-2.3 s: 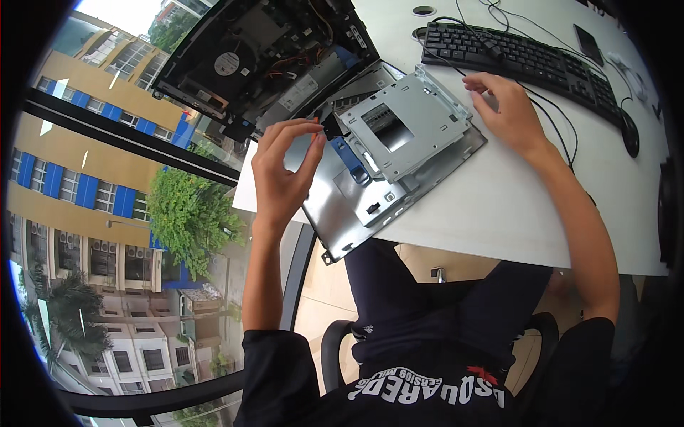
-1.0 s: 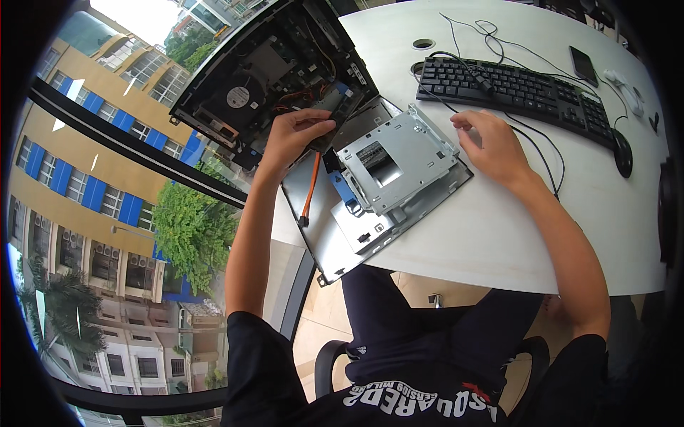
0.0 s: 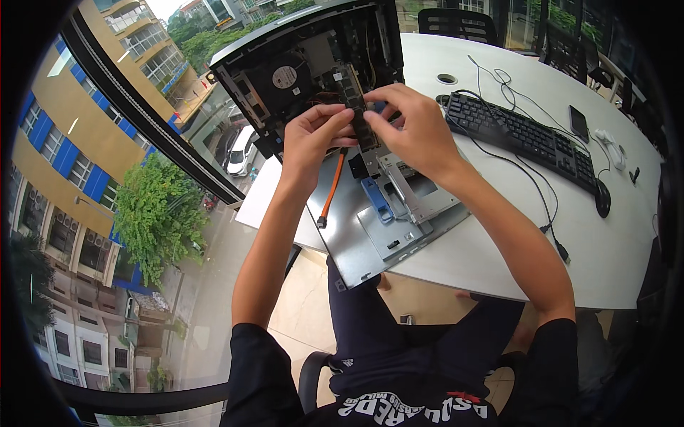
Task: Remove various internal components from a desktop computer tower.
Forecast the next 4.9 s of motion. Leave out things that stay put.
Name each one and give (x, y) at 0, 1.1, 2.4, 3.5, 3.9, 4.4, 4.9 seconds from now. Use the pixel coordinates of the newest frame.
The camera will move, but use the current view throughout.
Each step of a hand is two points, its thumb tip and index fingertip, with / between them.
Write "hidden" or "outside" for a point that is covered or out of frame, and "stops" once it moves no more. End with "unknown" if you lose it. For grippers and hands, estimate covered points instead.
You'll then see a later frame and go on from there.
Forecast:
RAM memory stick: (356, 108) (386, 89) (373, 82) (375, 72) (372, 81) (386, 105) (369, 60)
left hand: (346, 113)/(346, 109) (373, 89)/(383, 89) (360, 94)/(367, 95) (343, 92)/(344, 87) (353, 99)/(352, 92) (368, 110)/(364, 99) (366, 109)/(365, 102)
right hand: (371, 119)/(372, 101) (389, 76)/(375, 86) (382, 81)/(380, 87) (377, 67)/(381, 63) (379, 79)/(379, 73) (404, 113)/(395, 105) (377, 61)/(378, 56)

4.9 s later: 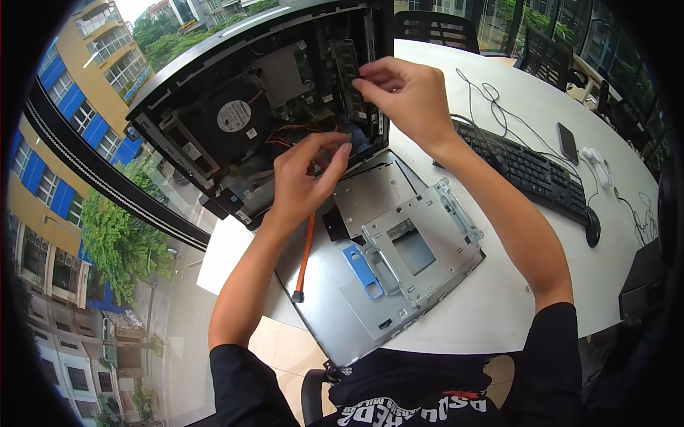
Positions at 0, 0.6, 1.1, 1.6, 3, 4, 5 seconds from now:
RAM memory stick: (348, 80) (324, 64) (320, 63) (322, 64) hidden hidden hidden
left hand: (344, 149)/(343, 139) (102, 144)/(109, 119) (178, 155)/(191, 136) (183, 159)/(195, 136) (189, 160)/(196, 139) (165, 98)/(185, 84) outside/(212, 19)
right hand: (361, 85)/(362, 76) (333, 58)/(341, 50) (331, 56)/(339, 48) (331, 57)/(341, 48) (328, 64)/(339, 66) (323, 65)/(336, 70) (320, 64)/(330, 63)

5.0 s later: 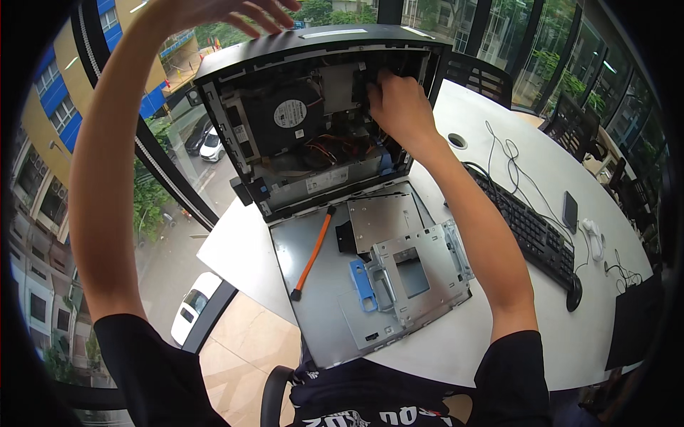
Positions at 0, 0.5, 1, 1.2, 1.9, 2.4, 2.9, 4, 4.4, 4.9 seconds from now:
left hand: outside/(278, 11) (375, 20)/(332, 25) (380, 19)/(354, 17) (379, 18)/(350, 20) unknown
right hand: (363, 85)/(371, 86) (360, 86)/(369, 84) (361, 84)/(370, 83) (359, 82)/(368, 80) (361, 79)/(370, 81) (362, 83)/(368, 85) (363, 83)/(370, 77) (387, 249)/(398, 248) (403, 224)/(406, 218) (368, 249)/(362, 234)

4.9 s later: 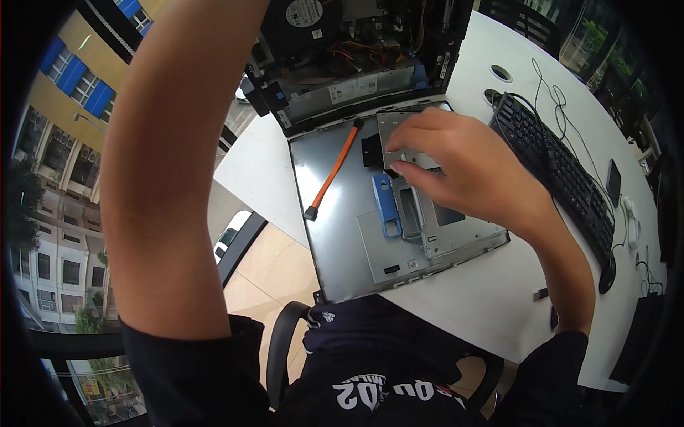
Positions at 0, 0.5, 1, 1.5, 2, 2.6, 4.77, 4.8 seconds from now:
orange SATA cable: (336, 169) (335, 166) (336, 169) (337, 163) (380, 91) (373, 88) (353, 44) (352, 44)
black desktop computer tower: (342, 34) (342, 34) (342, 34) (338, 24) (331, 26) (328, 24) (321, 41) (322, 41)
right hand: (404, 159)/(399, 141) (329, 181)/(331, 180) (333, 189)/(328, 184) (331, 188)/(323, 182) (350, 65)/(347, 55) (357, 83)/(348, 79) (309, 52)/(305, 58) (309, 51)/(306, 57)

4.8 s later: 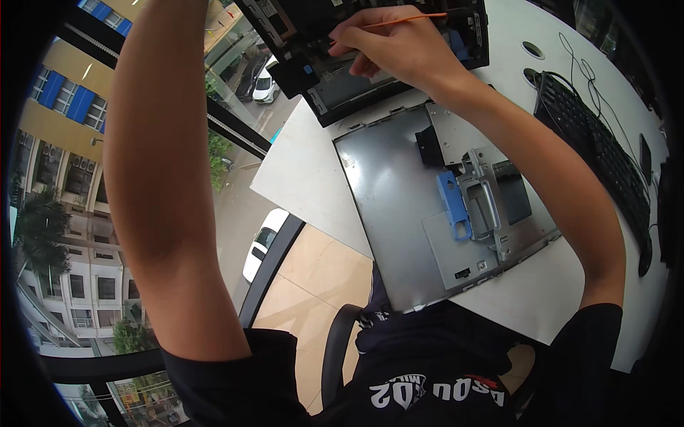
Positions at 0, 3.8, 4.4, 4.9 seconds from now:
orange SATA cable: (387, 22) (362, 36) (377, 55) (403, 90)
right hand: (341, 32)/(337, 40) (331, 34)/(332, 41) (326, 39)/(329, 67) (267, 127)/(261, 141)

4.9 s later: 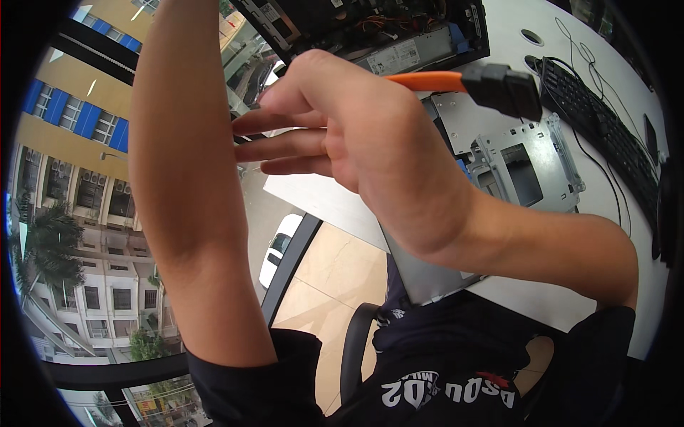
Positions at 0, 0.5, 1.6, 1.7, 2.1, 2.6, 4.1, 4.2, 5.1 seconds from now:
orange SATA cable: (401, 81) (358, 92) (530, 148) (543, 153) (564, 176) (557, 203) (486, 72) (454, 61) hidden
right hand: (279, 123)/(274, 136) (267, 117)/(290, 178) (451, 160)/(414, 143) (475, 163)/(441, 143) (498, 181)/(472, 156) (495, 208)/(485, 187) (456, 40)/(431, 79) (410, 62)/(409, 66) (329, 23)/(341, 23)

